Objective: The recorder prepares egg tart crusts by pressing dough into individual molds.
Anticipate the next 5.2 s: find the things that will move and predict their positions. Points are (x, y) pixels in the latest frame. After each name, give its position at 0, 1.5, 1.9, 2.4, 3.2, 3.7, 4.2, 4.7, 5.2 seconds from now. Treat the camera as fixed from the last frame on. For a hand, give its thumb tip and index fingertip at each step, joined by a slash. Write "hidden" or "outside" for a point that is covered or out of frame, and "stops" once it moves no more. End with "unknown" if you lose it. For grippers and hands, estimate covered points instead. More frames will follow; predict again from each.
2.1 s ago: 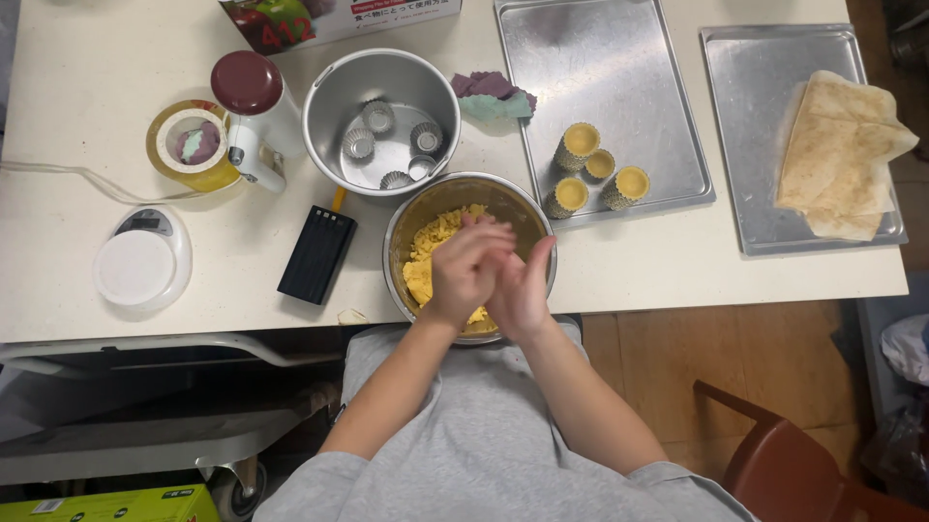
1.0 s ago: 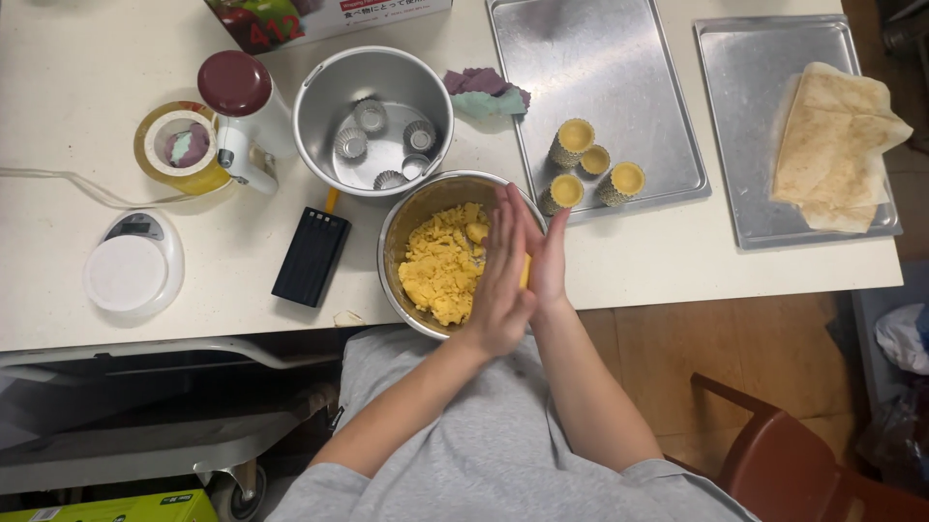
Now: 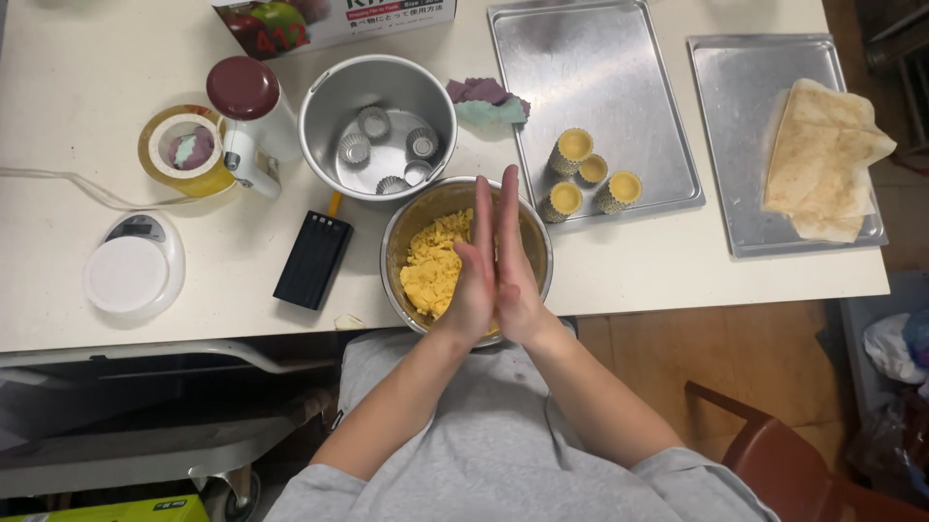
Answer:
flattened piece of yellow dough: hidden (471, 268) (496, 270) (492, 267) (506, 273) (513, 268) (506, 266) (485, 259) (485, 256)
small fluted metal tart mold: (354, 149) (354, 149) (354, 149) (354, 149) hidden hidden (481, 260) (468, 251) hidden
left hand: (455, 253)/(484, 181) (402, 211)/(478, 177) (488, 265)/(495, 259) (495, 275)/(490, 258) (369, 159)/(366, 146) (420, 167)/(413, 145) (482, 289)/(483, 278) (456, 250)/(446, 220) (454, 245)/(476, 233)
right hand: (515, 283)/(517, 179) (481, 267)/(486, 235) (499, 267)/(502, 254) (496, 275)/(492, 265) (515, 277)/(510, 266) (524, 271)/(515, 260) (519, 263)/(506, 254) (497, 255)/(492, 248) (491, 259)/(494, 250)

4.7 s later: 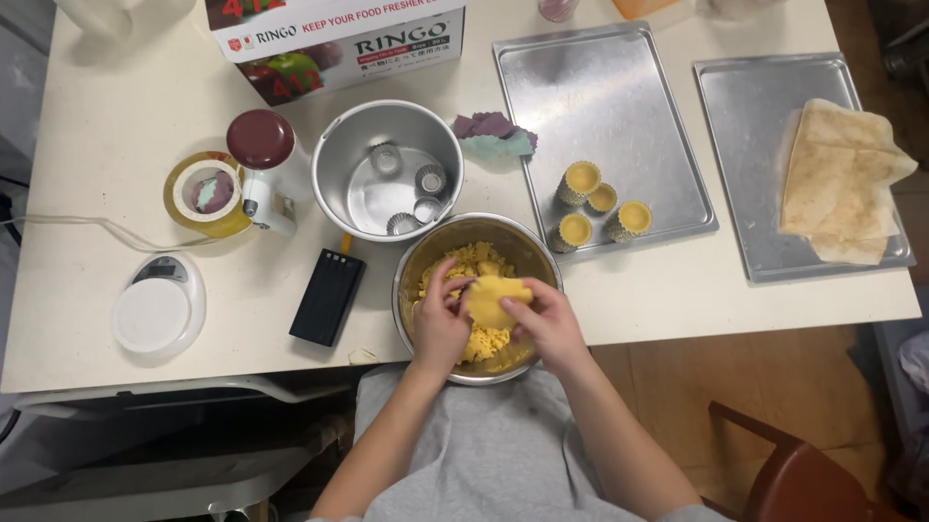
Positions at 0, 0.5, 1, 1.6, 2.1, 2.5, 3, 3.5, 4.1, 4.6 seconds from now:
small fluted metal tart mold: (476, 300) hidden hidden (505, 315) (508, 313) hidden hidden hidden hidden hidden
left hand: (468, 292)/(457, 262) (465, 288)/(487, 274) (489, 302)/(489, 278) (496, 307)/(497, 285) (495, 305)/(494, 291) (483, 306)/(488, 288) (499, 302)/(499, 298) (489, 307)/(491, 300) (475, 294)/(475, 293) (482, 296)/(478, 280)
right hand: (508, 297)/(503, 289) (502, 301)/(505, 292) (507, 303)/(513, 291) (505, 307)/(505, 291) (507, 308)/(502, 297) (505, 305)/(502, 285) (503, 304)/(503, 292) (501, 305)/(497, 290) (485, 294)/(487, 276) (496, 295)/(497, 279)

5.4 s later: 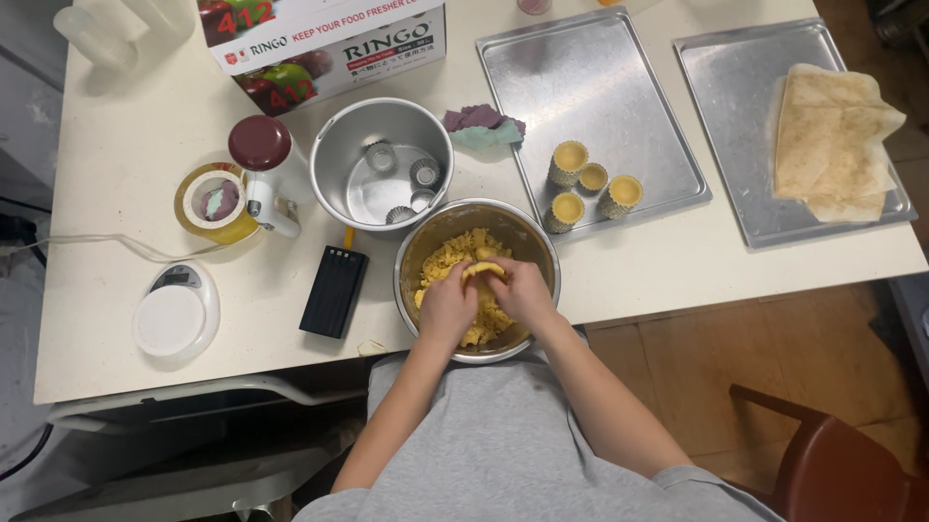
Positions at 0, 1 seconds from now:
flattened piece of yellow dough: (483, 274) (461, 267)
right hand: (488, 277)/(484, 260) (493, 258)/(496, 240)

